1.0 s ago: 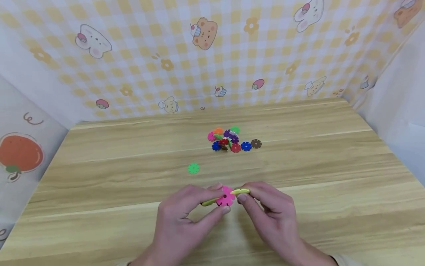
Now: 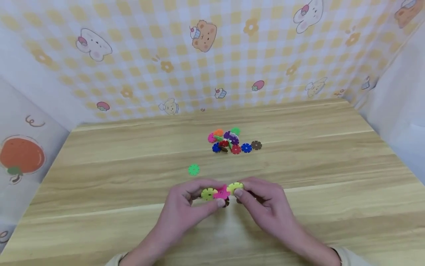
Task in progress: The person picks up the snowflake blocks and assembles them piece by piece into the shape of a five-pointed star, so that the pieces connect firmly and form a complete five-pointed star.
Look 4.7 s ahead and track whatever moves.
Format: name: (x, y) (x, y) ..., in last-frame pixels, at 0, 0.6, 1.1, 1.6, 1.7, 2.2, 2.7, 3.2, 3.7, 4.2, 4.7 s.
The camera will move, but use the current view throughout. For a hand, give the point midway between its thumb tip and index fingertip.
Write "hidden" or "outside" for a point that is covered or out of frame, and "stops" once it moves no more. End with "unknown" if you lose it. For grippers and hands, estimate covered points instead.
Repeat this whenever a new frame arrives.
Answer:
yellow, pink and brown snowflake block assembly: (219, 194) (216, 187) (217, 190) (216, 189) (215, 191) (206, 182) (200, 178) stops
yellow snowflake block: (235, 188) (231, 181) (230, 182) (227, 182) (226, 183) (216, 178) (209, 174) stops
white, purple and green snowflake block cluster: (232, 134) (232, 134) (232, 134) (232, 134) (232, 134) (232, 134) (232, 134) (228, 135) (239, 131) (232, 157) (228, 166)
left hand: (223, 195) (218, 189) (219, 190) (220, 191) (220, 192) (212, 183) (207, 179) stops
right hand: (231, 194) (230, 188) (228, 189) (224, 190) (222, 191) (216, 184) (245, 135) (235, 128) (244, 127) (235, 149) (238, 163)

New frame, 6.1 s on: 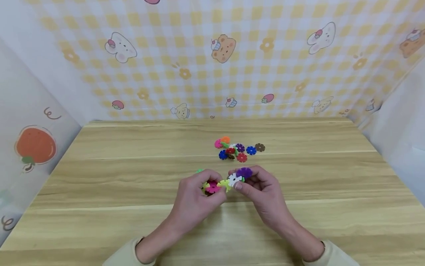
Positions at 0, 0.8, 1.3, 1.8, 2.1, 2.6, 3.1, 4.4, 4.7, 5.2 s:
yellow, pink and brown snowflake block assembly: (212, 188) (209, 183) (215, 205) (210, 204) (209, 204) (206, 203) (203, 200) (226, 196) (228, 197) (229, 201)
yellow snowflake block: (224, 185) (220, 179) (219, 186) (217, 193) (216, 194) (213, 192) (208, 189) (228, 191) (232, 191) (232, 194)
white, purple and green snowflake block cluster: (238, 177) (233, 170) (225, 181) (218, 177) (216, 176) (212, 175) (207, 172) (218, 182) stops
brown snowflake block: (260, 147) (260, 147) (260, 147) (260, 147) (260, 147) (261, 145) (267, 147) (240, 184) stops
left hand: (222, 190) (220, 185) (228, 182) (221, 182) (218, 180) (214, 179) (208, 175) (221, 183) (222, 185) (223, 187)
right hand: (235, 182) (233, 176) (229, 187) (236, 177) (269, 153) (259, 144) (258, 150) (235, 184) stops

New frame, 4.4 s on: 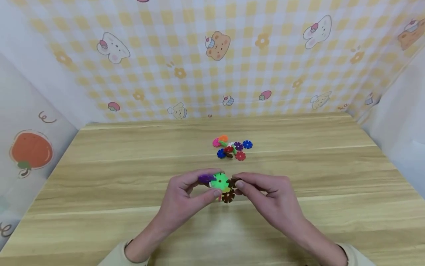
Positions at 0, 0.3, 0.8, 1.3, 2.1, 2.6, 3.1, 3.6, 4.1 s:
yellow, pink and brown snowflake block assembly: (223, 195) (226, 196) (227, 201) (223, 205) (213, 199) stops
yellow snowflake block: (226, 190) (229, 190) (229, 193) (226, 196) (215, 189) (213, 188) (215, 190) stops
white, purple and green snowflake block cluster: (214, 181) (215, 183) (215, 185) (214, 184) (204, 177) stops
brown snowflake block: (233, 183) (234, 183) (232, 182) (234, 185) (221, 177) (219, 175) (221, 177) stops
white, purple and green snowflake block cluster: (234, 147) (234, 147) (234, 147) (234, 147) (234, 147) (234, 146) (233, 143) (239, 144) (248, 153)
left hand: (218, 183) (219, 184) (220, 186) (222, 187) (211, 179) stops
right hand: (232, 183) (233, 185) (230, 185) (230, 185) (249, 160) (235, 145) (230, 142) (241, 142) (248, 157)

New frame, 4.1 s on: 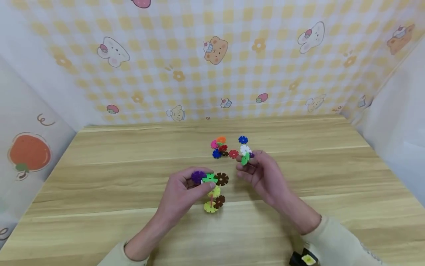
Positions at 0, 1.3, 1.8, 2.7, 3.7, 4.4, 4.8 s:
yellow, pink and brown snowflake block assembly: (213, 202) (206, 202) (205, 204) (217, 207) (223, 207) (218, 204) (213, 199)
yellow snowflake block: (215, 191) (211, 192) (212, 194) (215, 198) (216, 203) (211, 199) (205, 194)
white, purple and green snowflake block cluster: (204, 179) (197, 181) (198, 182) (201, 192) (203, 208) (197, 204) (190, 199)
brown snowflake block: (222, 179) (216, 180) (216, 182) (219, 185) (212, 194) (205, 189) (198, 184)
white, purple and green snowflake block cluster: (246, 154) (229, 170) (229, 174) (224, 170) (207, 174) (200, 171) (192, 166)
left hand: (211, 180) (208, 185) (208, 187) (213, 177) (212, 181) (206, 176) (197, 172)
right hand: (246, 158) (229, 174) (230, 182) (228, 179) (216, 183) (231, 167) (236, 155)

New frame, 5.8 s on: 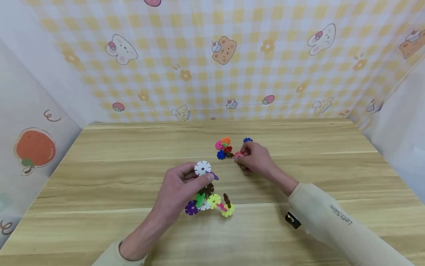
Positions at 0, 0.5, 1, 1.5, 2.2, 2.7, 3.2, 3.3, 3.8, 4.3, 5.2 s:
yellow, pink and brown snowflake block assembly: (222, 206) (225, 198) (231, 192) (234, 193) (244, 195) (243, 199) (240, 199) (238, 201) (237, 202) (234, 204) (233, 209)
yellow snowflake block: (214, 201) (216, 194) (221, 189) (225, 189) hidden hidden hidden hidden (231, 201) (223, 202) (224, 207)
white, purple and green snowflake block cluster: (199, 204) (202, 198) (209, 197) (211, 197) (225, 200) (224, 204) (226, 206) (224, 209) (218, 211) (209, 212) (209, 215)
brown snowflake block: (208, 190) (210, 186) hidden hidden (229, 190) (229, 195) (229, 196) (228, 197) hidden hidden hidden
white, purple and green snowflake block cluster: (205, 171) (206, 171) (210, 176) (211, 175) (217, 182) (218, 184) (215, 187) (213, 189) (208, 189) (201, 185) (202, 188)
red snowflake block: (239, 155) (238, 159) (232, 179) (232, 176) (239, 178) (236, 181) (234, 182) (231, 184) (229, 185) (219, 183) (220, 188)
blue, red and brown snowflake block cluster: (226, 153) (226, 153) (226, 153) (226, 153) (226, 153) (226, 153) (226, 153) (226, 153) (226, 153) (226, 153) (235, 157)
left hand: (209, 176) (209, 174) (214, 176) (213, 176) (222, 185) (223, 187) (225, 192) (226, 193) (225, 191) (216, 188) (218, 191)
right hand: (236, 158) (238, 163) (232, 183) (233, 182) (238, 186) (235, 188) (233, 189) (231, 190) (226, 189) (239, 162) (233, 161)

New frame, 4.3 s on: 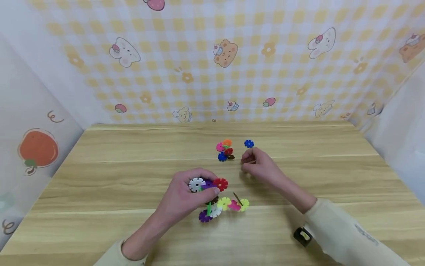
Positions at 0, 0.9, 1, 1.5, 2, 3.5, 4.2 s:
blue, red and brown snowflake block cluster: (226, 154) (236, 159) (238, 159) (241, 162) (245, 172) (240, 186) (235, 187)
left hand: (217, 189) (218, 192) (219, 192) (220, 194) (221, 193) (223, 196) (221, 197)
right hand: (240, 163) (234, 163) (234, 167) (236, 165) (237, 169) (238, 190) (230, 191)

